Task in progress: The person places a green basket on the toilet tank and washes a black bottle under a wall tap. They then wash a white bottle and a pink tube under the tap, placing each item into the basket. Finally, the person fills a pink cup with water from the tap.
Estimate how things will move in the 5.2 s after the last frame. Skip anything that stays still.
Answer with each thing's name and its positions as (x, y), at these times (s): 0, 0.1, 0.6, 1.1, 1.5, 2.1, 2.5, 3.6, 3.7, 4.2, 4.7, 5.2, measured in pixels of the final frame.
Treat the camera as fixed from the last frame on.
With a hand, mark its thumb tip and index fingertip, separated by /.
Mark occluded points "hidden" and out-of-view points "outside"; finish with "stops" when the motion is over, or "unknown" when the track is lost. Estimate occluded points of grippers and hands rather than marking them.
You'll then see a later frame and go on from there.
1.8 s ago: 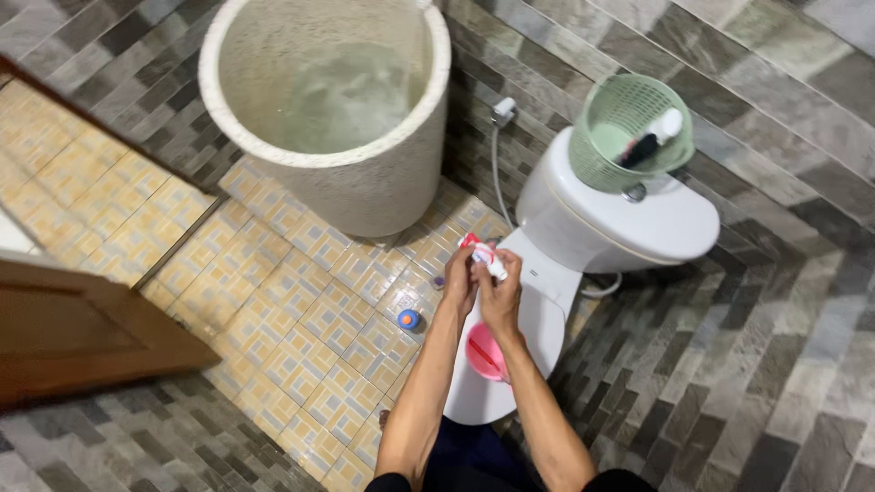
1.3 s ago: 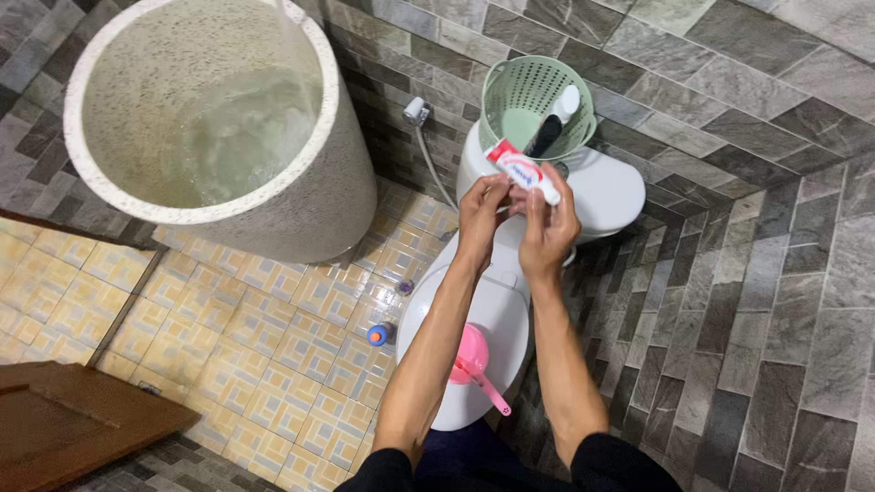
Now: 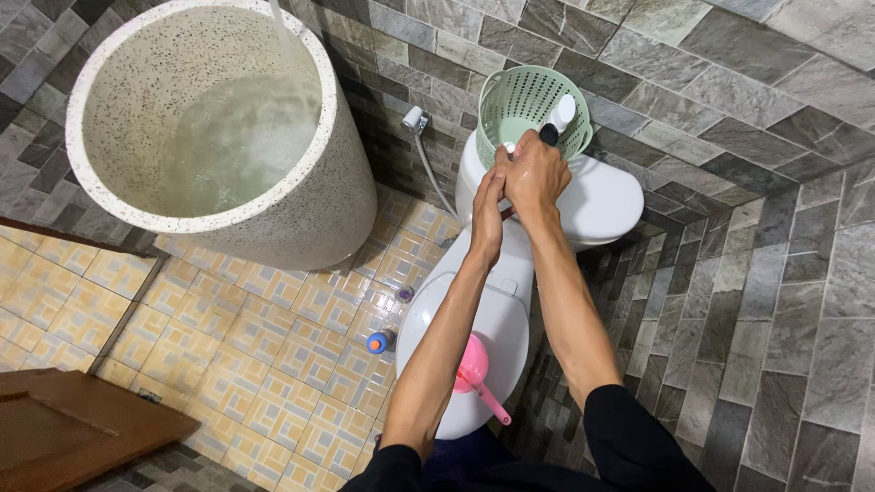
red and white toothpaste tube: (509, 149) (503, 150) (489, 137) (489, 137) (489, 137) (489, 137) (489, 137) hidden hidden hidden hidden hidden
red toothbrush: (465, 377) (465, 377) (465, 377) (438, 345) (439, 346) (452, 347) (418, 366) outside outside (192, 491) hidden hidden
left hand: (496, 175)/(502, 164) (490, 180)/(501, 168) (460, 281)/(467, 280) (453, 338)/(460, 344) (452, 331)/(462, 340) (446, 336)/(459, 341) (415, 369)/(429, 363) outside outside outside outside outside
right hand: (500, 146)/(520, 154) (493, 155)/(514, 167) (460, 291)/(462, 293) (449, 350)/(450, 344) (449, 353)/(452, 341) (453, 356)/(451, 348) (393, 397)/(391, 383) outside outside outside outside outside

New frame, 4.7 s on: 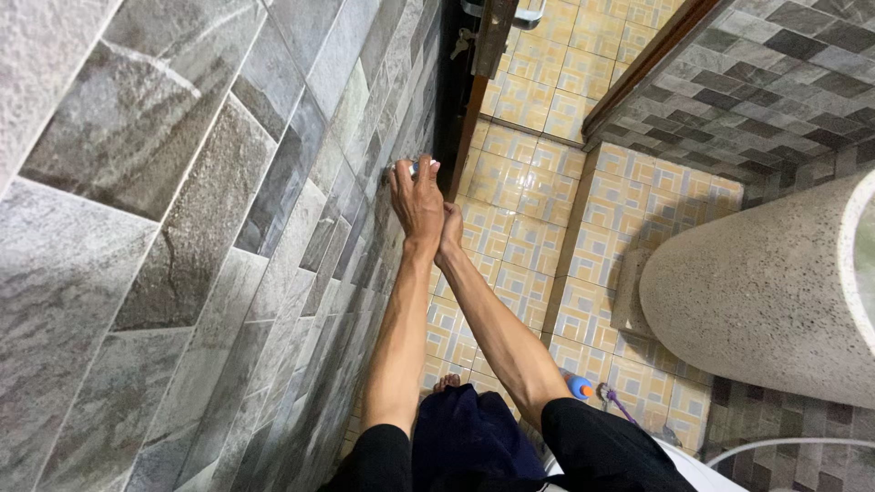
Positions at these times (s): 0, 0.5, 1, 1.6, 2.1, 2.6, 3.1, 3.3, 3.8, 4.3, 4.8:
red toothbrush: hidden hidden hidden (442, 221) (448, 220) (439, 166) (459, 158) (455, 153) (456, 191) (457, 224) (475, 299)
left hand: (437, 161)/(431, 158) (435, 155)/(429, 154) (421, 194)/(396, 178) (436, 173)/(443, 169) (439, 177)/(455, 184) (424, 197)/(433, 189) (423, 201)/(433, 194) (428, 205)/(439, 200) (444, 163)/(428, 150) (441, 213)/(403, 201) (468, 269)/(480, 280)
right hand: (444, 200)/(426, 197) (444, 184)/(429, 169) (439, 194)/(428, 188) (446, 229)/(445, 234) (448, 227)/(444, 237) (436, 192)/(428, 193) (448, 178)/(442, 174) (449, 182)/(442, 176) (441, 182)/(421, 187) (457, 244)/(450, 244) (467, 305)/(472, 285)

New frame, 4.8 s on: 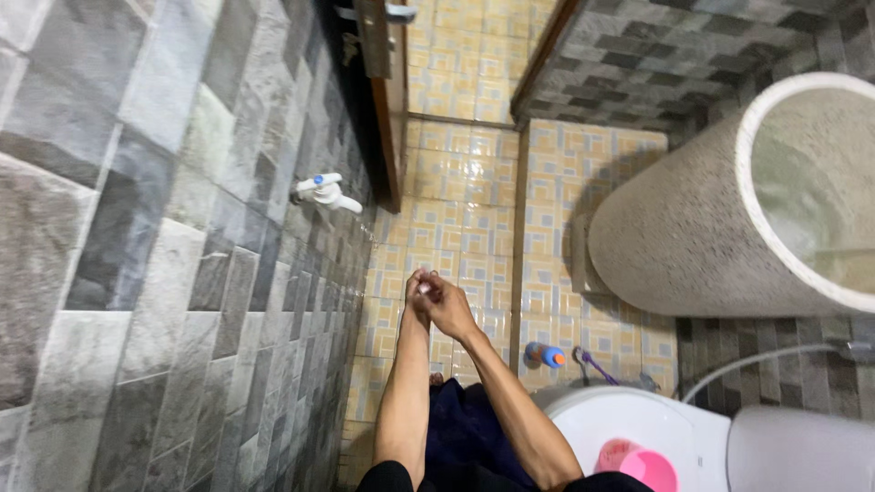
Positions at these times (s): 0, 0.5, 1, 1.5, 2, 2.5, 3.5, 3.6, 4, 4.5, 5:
red toothbrush: (427, 288) (467, 293) (486, 295) (492, 286) (492, 285) (486, 274) (505, 273) (532, 286) (508, 284) (560, 308) (648, 372)
left hand: (422, 263)/(434, 270) (440, 268)/(456, 274) (481, 284)/(491, 289) (453, 250)/(476, 251) (450, 236)/(478, 241) (468, 225)/(486, 239) (471, 213)/(512, 220) (475, 214)/(514, 219) (492, 231)/(512, 242) (558, 240)/(580, 250) (683, 328)/(689, 346)
right hand: (420, 296)/(422, 276) (462, 290)/(471, 282) (485, 302)/(485, 296) (499, 304)/(489, 305) (491, 294)/(487, 286) (497, 292)/(491, 299) (522, 311)/(518, 299) (529, 317)/(525, 303) (522, 313)/(515, 299) (567, 337)/(554, 323) (663, 409)/(651, 388)

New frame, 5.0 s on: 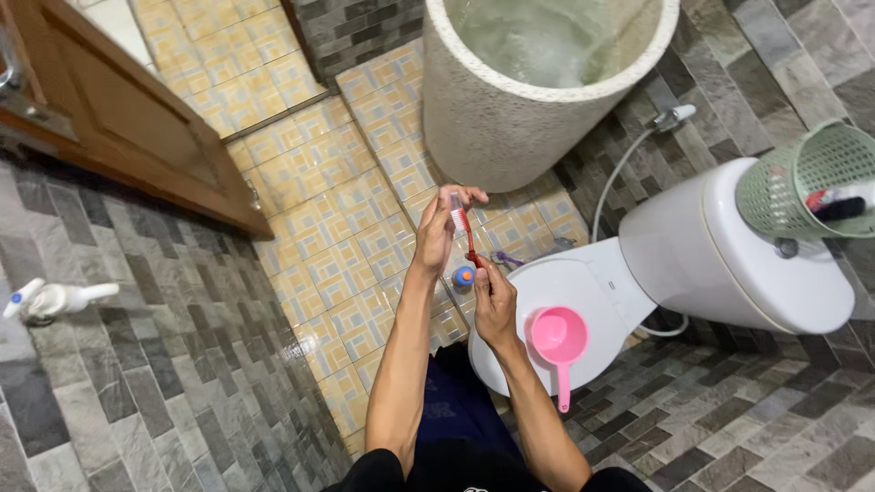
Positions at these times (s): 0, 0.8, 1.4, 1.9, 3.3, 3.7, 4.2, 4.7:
red toothbrush: (469, 241) (578, 207) (673, 145) (873, 72) (799, 85) stops
pink plastic water dipper: (556, 335) (556, 335) (556, 335) (556, 335) (556, 335) (556, 335) (552, 230) (537, 219)
left hand: (443, 192)/(466, 201) (617, 151)/(625, 174) (683, 132)/(691, 129) (844, 102)/(865, 58) (787, 123)/(791, 131) (647, 180)/(644, 181) (543, 239)/(537, 217) (528, 224)/(521, 200)
right hand: (481, 266)/(474, 253) (599, 218)/(584, 209) (706, 127)/(724, 119) outside (850, 105)/(856, 107) (650, 190)/(643, 189) (551, 242)/(562, 239) (536, 243)/(548, 240)

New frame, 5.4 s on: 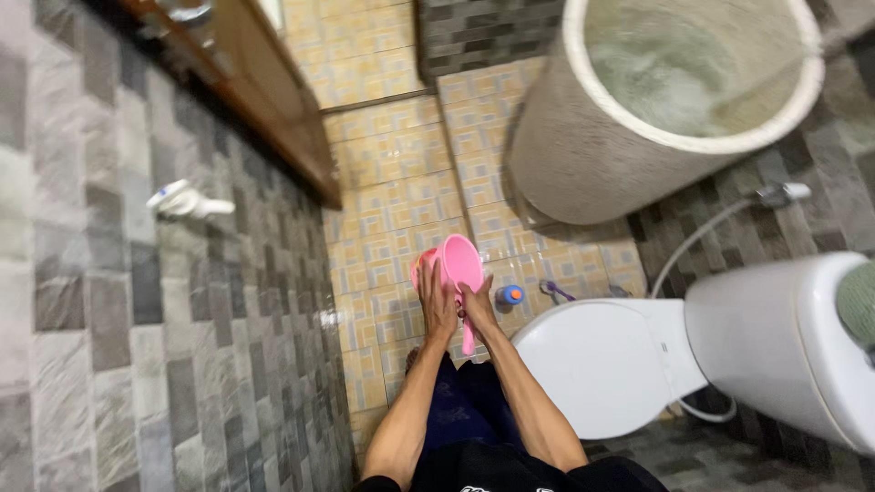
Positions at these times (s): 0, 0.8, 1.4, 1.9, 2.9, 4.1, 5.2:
pink plastic water dipper: (451, 267) (304, 225) (292, 214) (293, 209) (304, 200) (291, 204) (291, 204)
white tap handle with blue dot: (165, 193) (179, 193) (187, 187) (189, 192) (214, 197) (174, 192) (159, 195)
left hand: (450, 282)/(437, 259) (193, 200)/(165, 192) (195, 177)/(189, 183) (193, 176)/(190, 184) (253, 207)/(254, 210) (187, 175)/(188, 183) (247, 217)/(226, 219)
right hand: (460, 283)/(487, 275) (300, 217)/(307, 246) (278, 207)/(286, 236) (280, 203)/(285, 230) (299, 190)/(300, 223) (281, 192)/(292, 221) (290, 193)/(299, 221)

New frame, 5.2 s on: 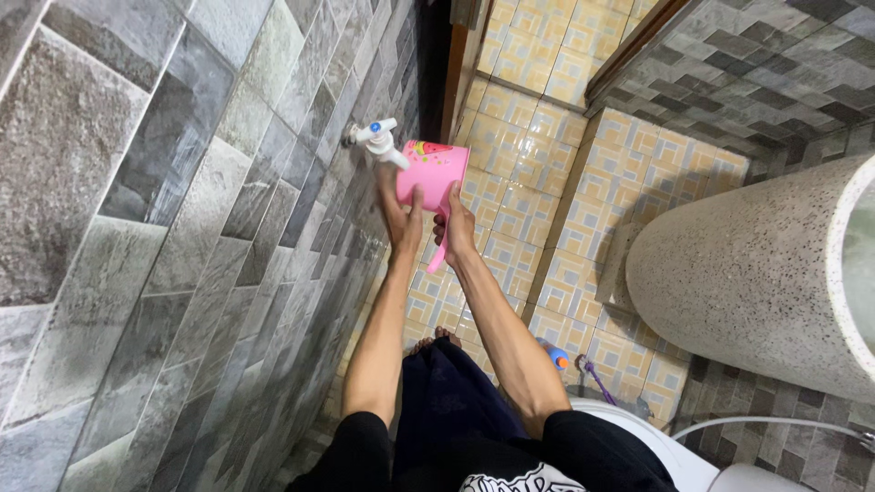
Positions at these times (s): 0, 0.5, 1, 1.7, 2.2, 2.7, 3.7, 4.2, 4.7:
left hand: (413, 183)/(386, 165) (416, 160)/(403, 156) (421, 164)/(411, 151) (413, 174)/(394, 160) (431, 179)/(407, 161) (408, 176)/(390, 164) (414, 160)/(422, 158) (431, 184)/(398, 155) (420, 185)/(393, 160)
right hand: (459, 183)/(442, 208) (455, 179)/(444, 209) (447, 189)/(443, 195) (434, 167)/(433, 162) (444, 165)/(443, 157) (420, 191)/(417, 174) (433, 194)/(436, 202) (430, 168)/(431, 177) (424, 157)/(427, 179)

